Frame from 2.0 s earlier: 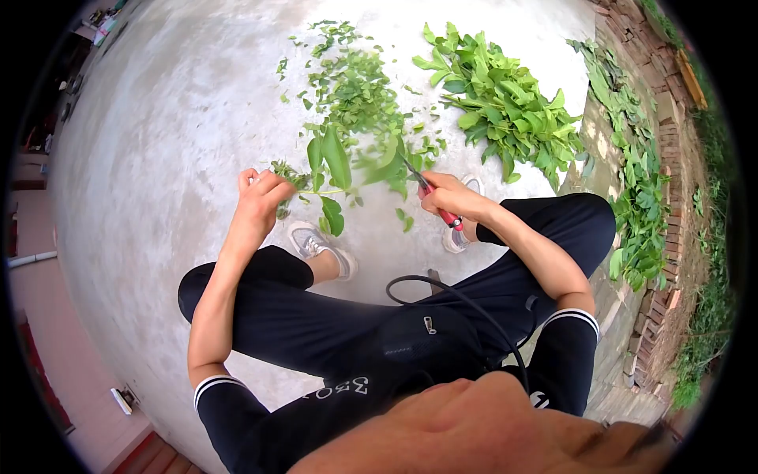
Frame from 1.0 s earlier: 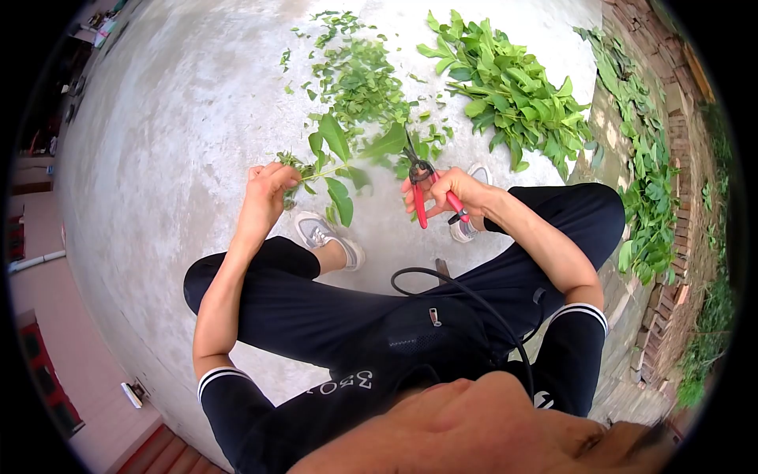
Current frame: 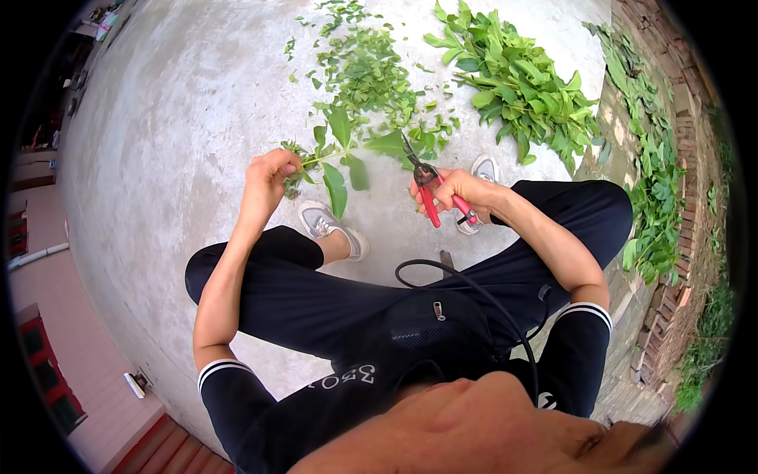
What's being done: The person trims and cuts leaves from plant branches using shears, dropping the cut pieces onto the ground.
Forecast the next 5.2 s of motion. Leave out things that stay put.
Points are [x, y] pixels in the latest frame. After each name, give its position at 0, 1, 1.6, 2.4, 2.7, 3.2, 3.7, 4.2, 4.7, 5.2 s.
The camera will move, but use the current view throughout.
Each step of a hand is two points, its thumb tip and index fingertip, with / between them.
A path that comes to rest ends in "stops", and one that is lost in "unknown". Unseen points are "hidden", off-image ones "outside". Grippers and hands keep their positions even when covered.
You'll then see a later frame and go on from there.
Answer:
red-handled pruning shears: [428, 179] [421, 182] [425, 178] [438, 171] [419, 186] [422, 185] [431, 178] [416, 190] [426, 174] [424, 177]
leafy green branch: [335, 154] [351, 152] [356, 168] [354, 161] [360, 154] [366, 152] [373, 155] [367, 137] [386, 150] [380, 155]
left hand: [284, 170]/[295, 163] [307, 168]/[311, 168] [302, 173]/[313, 172] [304, 172]/[313, 169] [322, 172]/[324, 169] [326, 177]/[327, 170] [334, 179]/[334, 175] [337, 172]/[336, 174] [348, 186]/[346, 189] [338, 189]/[338, 192]
right hand: [444, 205]/[419, 196] [432, 210]/[408, 194] [435, 207]/[414, 191] [443, 200]/[429, 183] [430, 212]/[409, 197] [429, 211]/[415, 196] [436, 206]/[421, 193] [438, 215]/[395, 203] [433, 205]/[407, 188] [435, 208]/[412, 190]

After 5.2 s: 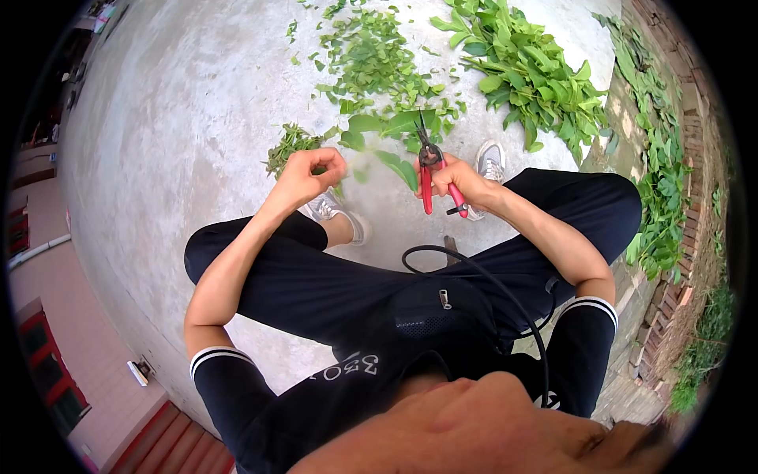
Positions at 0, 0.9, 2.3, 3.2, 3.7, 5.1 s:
red-handled pruning shears: [431, 161] [420, 182] [441, 174] [431, 188] [430, 196] [434, 168]
leafy green branch: [385, 137] [372, 131] [368, 158] [355, 175] [354, 189] [351, 145]
left hand: [341, 173]/[341, 176] [340, 160]/[339, 156] [314, 163]/[335, 153] [306, 167]/[326, 161] [308, 170]/[330, 166] [304, 152]/[318, 148]
right hand: [441, 194]/[418, 175] [432, 206]/[406, 198] [457, 198]/[440, 178] [449, 208]/[438, 194] [452, 214]/[435, 202] [448, 196]/[425, 183]

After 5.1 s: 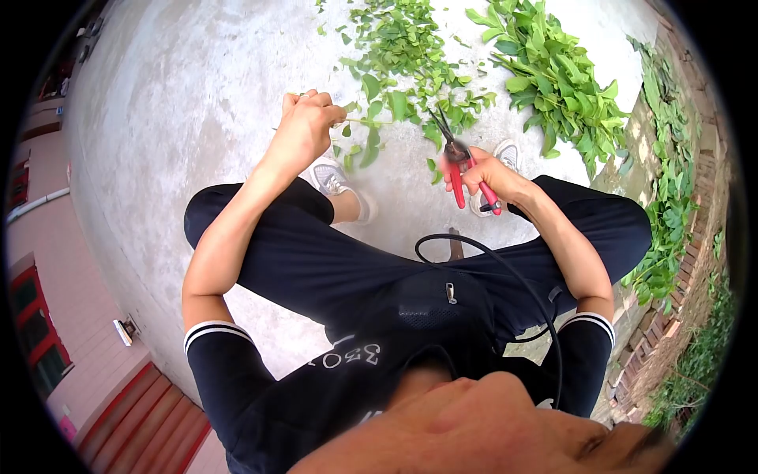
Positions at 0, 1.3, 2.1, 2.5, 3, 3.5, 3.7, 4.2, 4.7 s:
red-handled pruning shears: [458, 159] [447, 161] [452, 157] [442, 166] [449, 167] [462, 166] [458, 165] stops
leafy green branch: [377, 122] [411, 114] [401, 101] [415, 118] [418, 120] [410, 112] [413, 123] [412, 136] [405, 141]
left hand: [326, 122]/[341, 121] [387, 138]/[388, 137] [381, 127]/[380, 127] [399, 146]/[398, 146] [403, 147]/[402, 148] [371, 132]/[372, 131] [373, 137]/[375, 136] [371, 155]/[375, 156] [361, 139]/[375, 136]
right hand: [469, 189]/[447, 173] [459, 195]/[425, 172] [453, 188]/[430, 170] [447, 196]/[417, 178] [457, 202]/[432, 187] [462, 187]/[463, 166] [470, 178]/[470, 156] [464, 183]/[463, 163] [463, 188]/[456, 166]

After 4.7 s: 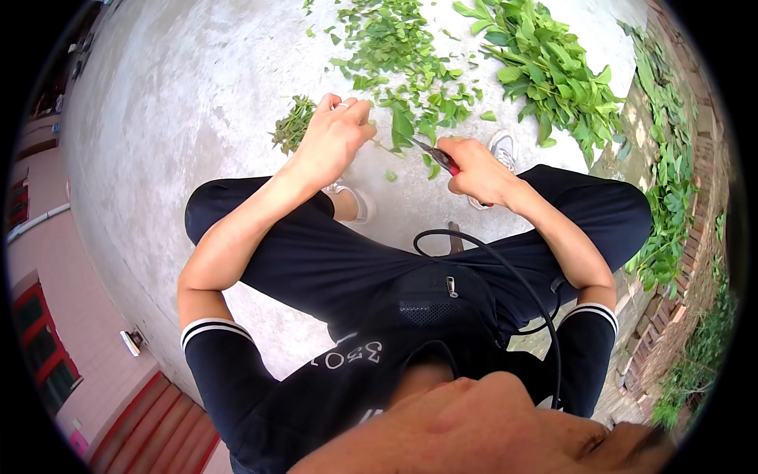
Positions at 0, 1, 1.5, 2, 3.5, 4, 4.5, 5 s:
red-handled pruning shears: [447, 161] [440, 173] [453, 148] [440, 170] [434, 185] [444, 151] stops
leafy green branch: [396, 137] [387, 149] [382, 163] [378, 126] [386, 153] [393, 121] [414, 120] [411, 96]
left hand: [351, 138]/[365, 134] [338, 143]/[356, 143] [338, 142]/[353, 146] [330, 127]/[352, 123] [350, 137]/[361, 140] [361, 126]/[365, 123] [383, 134]/[387, 127] [398, 112]/[400, 99]
right hand: [457, 181]/[449, 160] [454, 194]/[439, 173] [458, 182]/[450, 165] [456, 201]/[435, 183] [447, 207]/[439, 187] [449, 182]/[437, 162] [447, 185]/[438, 171] [454, 186]/[431, 163]

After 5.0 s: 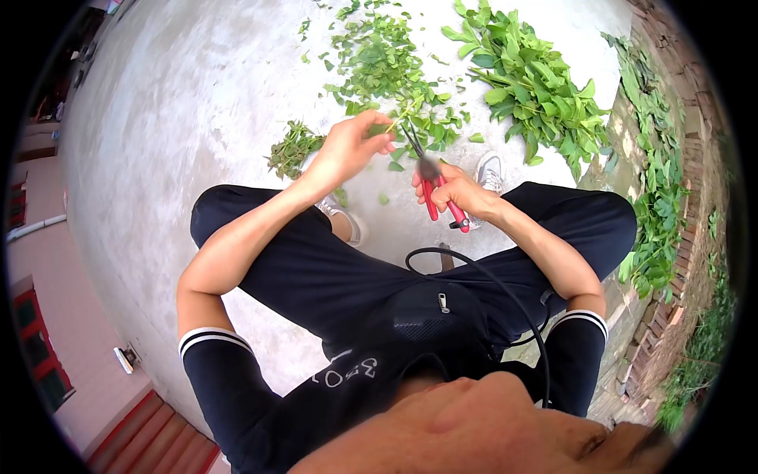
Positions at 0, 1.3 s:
red-handled pruning shears: [430, 174] [446, 163]
right hand: [441, 205]/[418, 184] [445, 191]/[435, 176]

